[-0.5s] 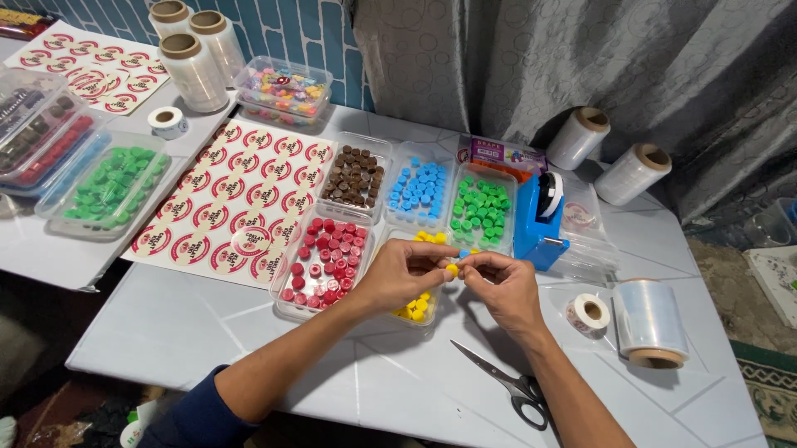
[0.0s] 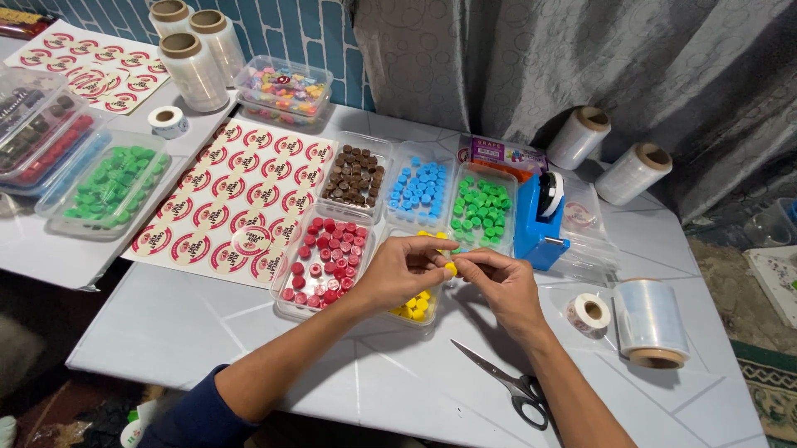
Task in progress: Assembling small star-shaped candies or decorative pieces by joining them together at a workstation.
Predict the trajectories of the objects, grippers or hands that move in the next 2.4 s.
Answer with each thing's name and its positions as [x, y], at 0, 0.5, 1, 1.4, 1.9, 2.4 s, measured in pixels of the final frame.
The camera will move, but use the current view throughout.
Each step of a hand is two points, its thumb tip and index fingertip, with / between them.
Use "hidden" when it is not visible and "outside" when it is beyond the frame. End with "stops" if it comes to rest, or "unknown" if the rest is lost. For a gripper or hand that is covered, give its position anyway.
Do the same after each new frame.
right hand: [456, 261]/[452, 257] [476, 247]/[469, 242] [458, 261]/[459, 259] [461, 263]/[460, 262] [467, 259]/[464, 264] [461, 263]/[462, 261]

